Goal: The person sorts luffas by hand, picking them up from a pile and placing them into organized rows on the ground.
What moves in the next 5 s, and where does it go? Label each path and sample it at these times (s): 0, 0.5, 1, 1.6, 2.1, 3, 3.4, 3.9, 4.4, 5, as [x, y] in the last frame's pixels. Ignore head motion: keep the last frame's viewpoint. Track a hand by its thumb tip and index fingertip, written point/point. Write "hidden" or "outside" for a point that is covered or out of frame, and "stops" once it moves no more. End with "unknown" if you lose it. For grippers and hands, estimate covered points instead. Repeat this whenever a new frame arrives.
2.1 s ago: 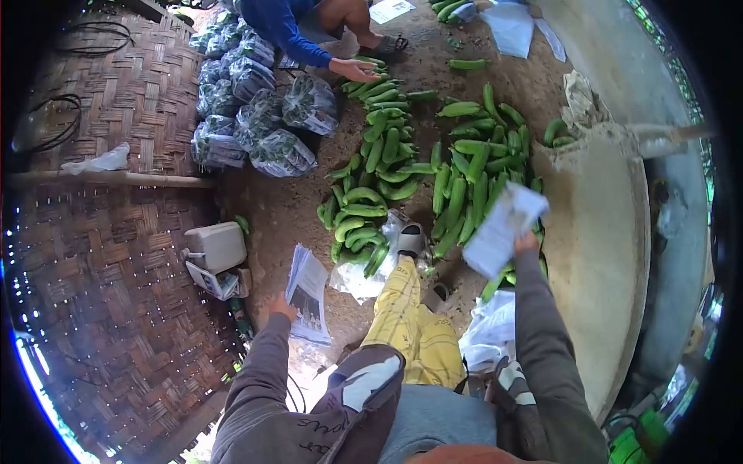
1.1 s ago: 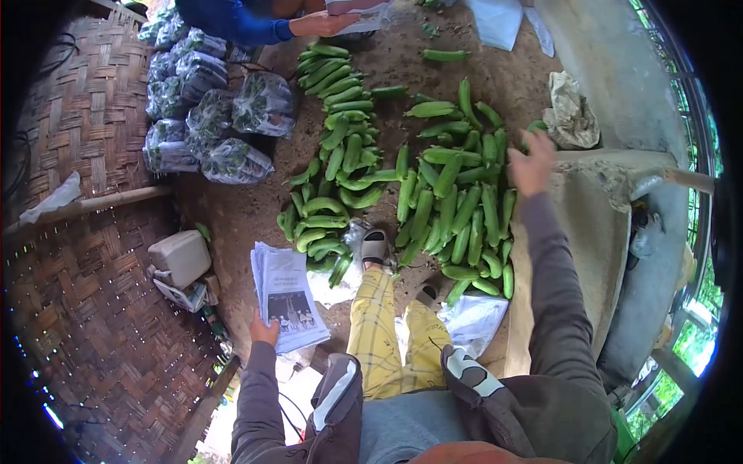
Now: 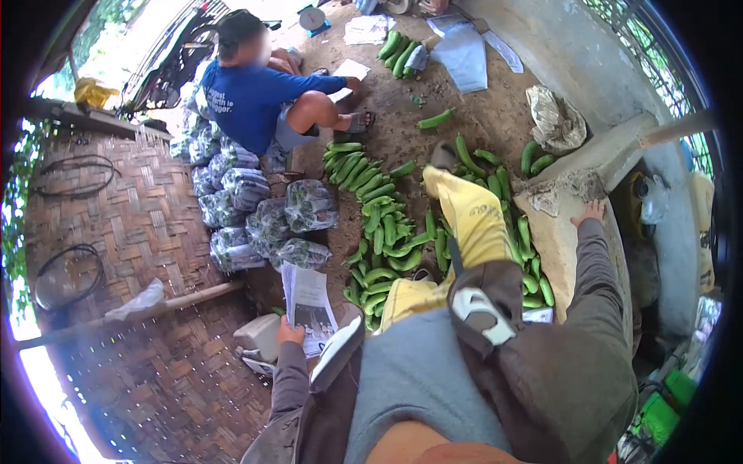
thick stack of newspapers with photo: [309, 306] [339, 213] [346, 102] [416, 48] [491, 49] [411, 38] [367, 21] [367, 32] stops
left hand: [300, 326]/[292, 316] [339, 171]/[332, 158] [351, 30]/[348, 25] outside outside [536, 45]/[531, 53] [531, 39]/[526, 46] [514, 65]/[516, 85] [522, 71]/[520, 95] [571, 84]/[572, 96]
right hand: [573, 222]/[592, 201] [573, 222]/[592, 201] [563, 125]/[566, 131] outside/[496, 2] outside/[492, 1] outside/[422, 2] outside [468, 19]/[470, 20] [493, 28]/[490, 31] [526, 42]/[522, 40]

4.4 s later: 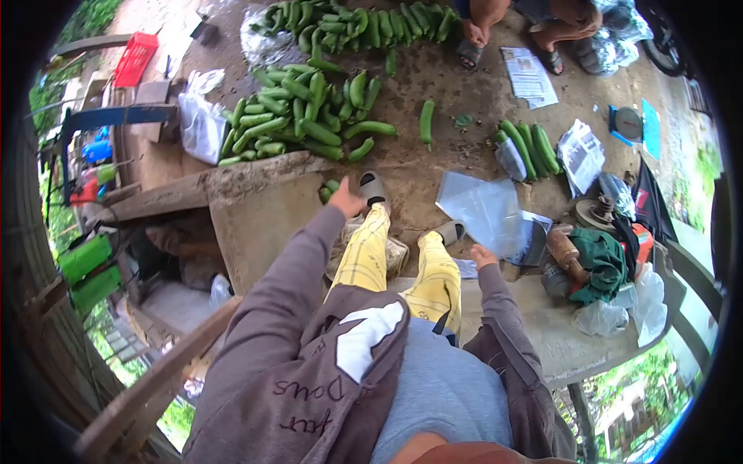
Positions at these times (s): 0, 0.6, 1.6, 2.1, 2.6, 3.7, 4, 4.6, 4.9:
slender green luffa: [426, 122] [426, 122] [426, 122] [429, 120] [456, 75] [463, 83] stops
pale ridged luffa: [359, 89] [359, 89] [359, 89] [359, 89] [359, 89] [361, 62] stops
dark green straight luffa: [371, 94] [371, 94] [371, 94] [371, 94] [371, 94] [371, 94] [373, 98] [481, 78] [468, 88]
thick green luffa: hidden hidden hidden [346, 100] [346, 100] [342, 104] [336, 90] [410, 86] [433, 91]
left hand: [365, 202]/[344, 179] [323, 260]/[316, 253] [332, 255]/[339, 257] [323, 104]/[317, 100] [341, 113]/[337, 110] [341, 110]/[333, 113] [329, 101]/[327, 103] [395, 98]/[395, 84] [421, 95]/[429, 84]
right hand: [471, 249]/[473, 245] [406, 253]/[414, 252] [423, 177]/[424, 182] [421, 126]/[433, 122] [451, 85]/[459, 76] [367, 87]/[354, 77] [379, 93]/[370, 90] [480, 92]/[491, 85] [446, 98]/[447, 82]

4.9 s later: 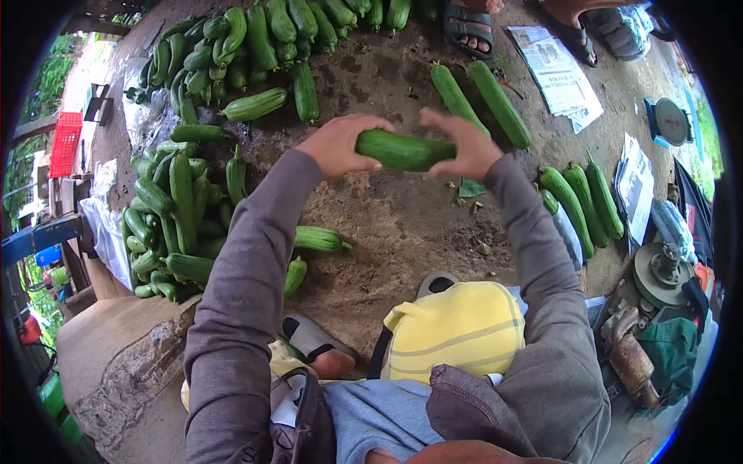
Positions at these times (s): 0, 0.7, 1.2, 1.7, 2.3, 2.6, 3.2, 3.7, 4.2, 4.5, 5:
slender green luffa: [457, 100] [457, 100] [457, 100] [457, 100] [457, 100] [457, 100] [457, 100] [457, 100] [457, 100] [446, 97] [439, 95]
thick green luffa: [405, 151] [476, 89] [466, 100] stops
long curved luffa: [316, 239] [302, 238] [320, 233] [494, 76] [478, 71] [490, 92] stops
large long luffa: [182, 201] [182, 201] [182, 201] [182, 201] [182, 193] [227, 194] [316, 166] [444, 85] [393, 133] [409, 146] [409, 146]
smooth dark green luffa: [154, 196] [154, 196] [154, 196] [154, 196] [154, 196] [154, 196] [154, 196] [237, 198] [231, 205] stops
left hand: [373, 164]/[387, 127] [263, 237]/[256, 216] [293, 242]/[300, 218] [192, 230]/[165, 220] [195, 233]/[174, 230] [205, 231]/[197, 208] [291, 210]/[288, 194] [269, 230]/[249, 214] [250, 224]/[221, 216] [251, 221]/[221, 221] [235, 222]/[236, 215]
right hand: [439, 156]/[434, 110] [477, 110]/[495, 91] [326, 236]/[323, 203] [477, 116]/[500, 98] [467, 105]/[474, 85] [352, 162]/[347, 138] [316, 184]/[320, 167] [451, 113]/[461, 81] [400, 159]/[411, 126] [440, 122]/[456, 96] [448, 120]/[454, 91]

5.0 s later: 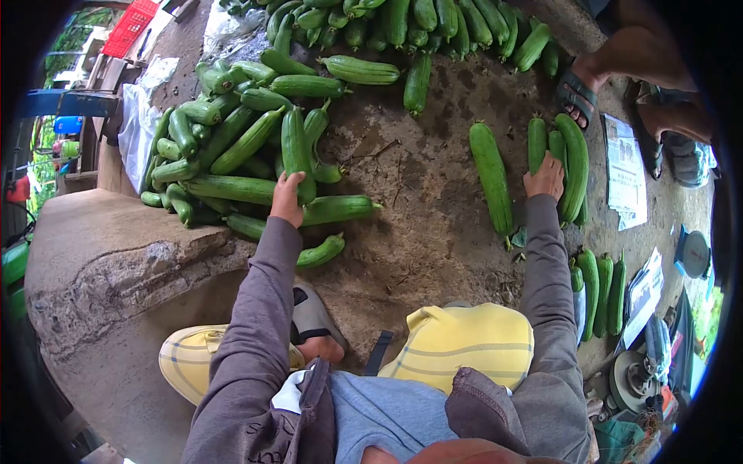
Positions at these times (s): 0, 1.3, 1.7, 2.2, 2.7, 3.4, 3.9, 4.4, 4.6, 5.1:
slender green luffa: [536, 148] [486, 170] [486, 170] [418, 167] stops
large long luffa: [491, 177] [533, 154] [538, 169] stops
smooth dark green luffa: [296, 154] [465, 162] [472, 177] [438, 153] [438, 164] stops
plump ridged luffa: [338, 209] [338, 209] [338, 209] [338, 209] [326, 213] [508, 174] [509, 176] [513, 187] stops
long thick ridged luffa: [230, 188] [230, 188] [230, 188] [230, 188] [230, 188] [230, 188] [237, 189] [305, 171] [433, 225] [607, 291]
light green tapered luffa: [248, 140] [248, 140] [248, 140] [248, 140] [248, 140] [248, 140] [248, 140] [248, 140] [248, 140] [265, 128]
left hand: [301, 173]/[302, 166] [457, 187]/[453, 171] [430, 158]/[436, 165] [414, 179]/[398, 158] [324, 224]/[330, 192] [276, 171]/[252, 161] [248, 179]/[241, 191] [295, 206]/[307, 181] [397, 247]/[416, 211] [256, 164]/[252, 135]
right hand: [533, 173]/[549, 151] [529, 178]/[544, 147] [477, 203]/[482, 170] [436, 173]/[455, 154] [461, 173]/[468, 156] [505, 209]/[530, 187] [496, 198]/[508, 176] [405, 209]/[375, 188] [456, 227]/[433, 209] [595, 311]/[613, 304]

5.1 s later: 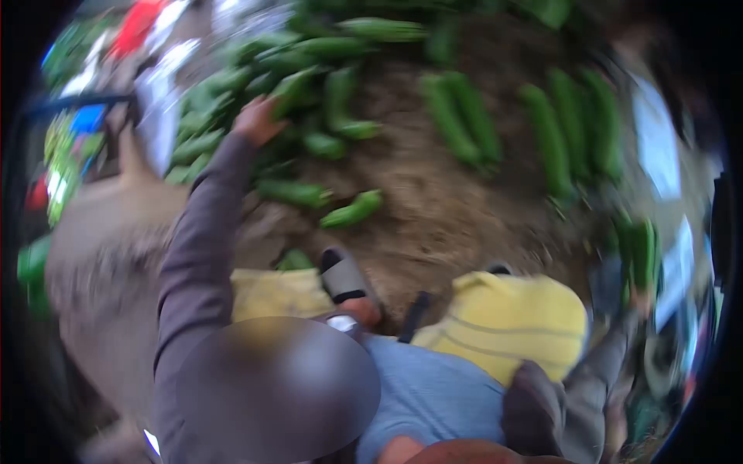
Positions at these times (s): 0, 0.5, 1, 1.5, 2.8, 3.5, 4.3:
light green tapered luffa: [290, 90] [285, 95] [360, 111] [596, 203] [630, 132] stops
clear plastic bag: hidden hidden hidden [538, 327] [538, 327] [538, 327] [608, 340]
left hand: [284, 122]/[278, 95] [266, 123]/[263, 99] [354, 131]/[387, 114] [363, 137]/[385, 104] [299, 154]/[311, 122] [362, 106]/[389, 85] [335, 129]/[353, 104]
right hand: [631, 278]/[647, 273] [632, 216]/[649, 206] [467, 127]/[436, 129] [575, 257]/[595, 226] [624, 162]/[641, 151] [571, 338]/[592, 342] [636, 372]/[640, 374]

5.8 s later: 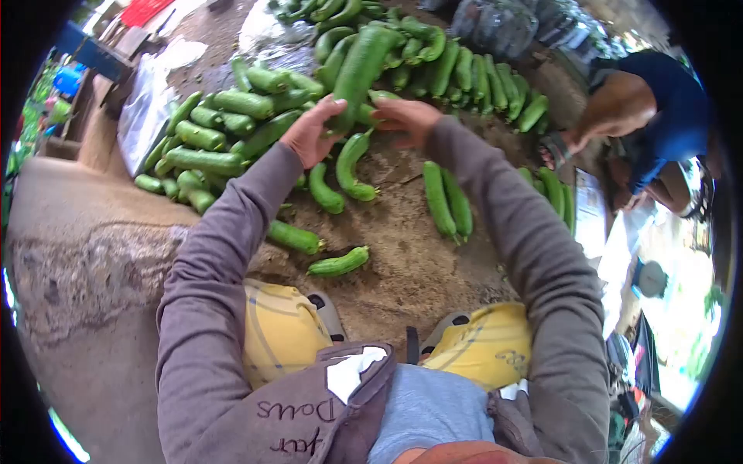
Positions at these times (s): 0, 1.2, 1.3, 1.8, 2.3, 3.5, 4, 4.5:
slender green luffa: [438, 200] [438, 200] [438, 200] [438, 200] [438, 200] [418, 185] [409, 186] [409, 186]
smooth dark green luffa: [457, 202] [457, 202] [457, 202] [457, 202] hidden [466, 174] stops
stout green luffa: [359, 77] [503, 80] [504, 82] hidden hidden hidden hidden hidden
broad green luffa: hidden hidden hidden [515, 95] [463, 191] [438, 187] [429, 187] [429, 187]
hook-shaped luffa: [347, 165] [347, 165] [347, 165] [347, 165] [347, 165] [347, 165] [347, 165] [366, 155]
left hand: [337, 102]/[347, 94] [292, 195]/[297, 168] [310, 196]/[315, 171] [403, 205]/[402, 189] [422, 220]/[419, 209] [436, 184]/[407, 175] [398, 179]/[382, 159] [359, 172]/[348, 155]
right hand: [384, 101]/[377, 105] [511, 92]/[521, 91] [518, 95]/[520, 96] [509, 106]/[507, 110] [466, 226]/[467, 220] [445, 202]/[450, 198] [448, 201]/[453, 190] [437, 159]/[439, 136]

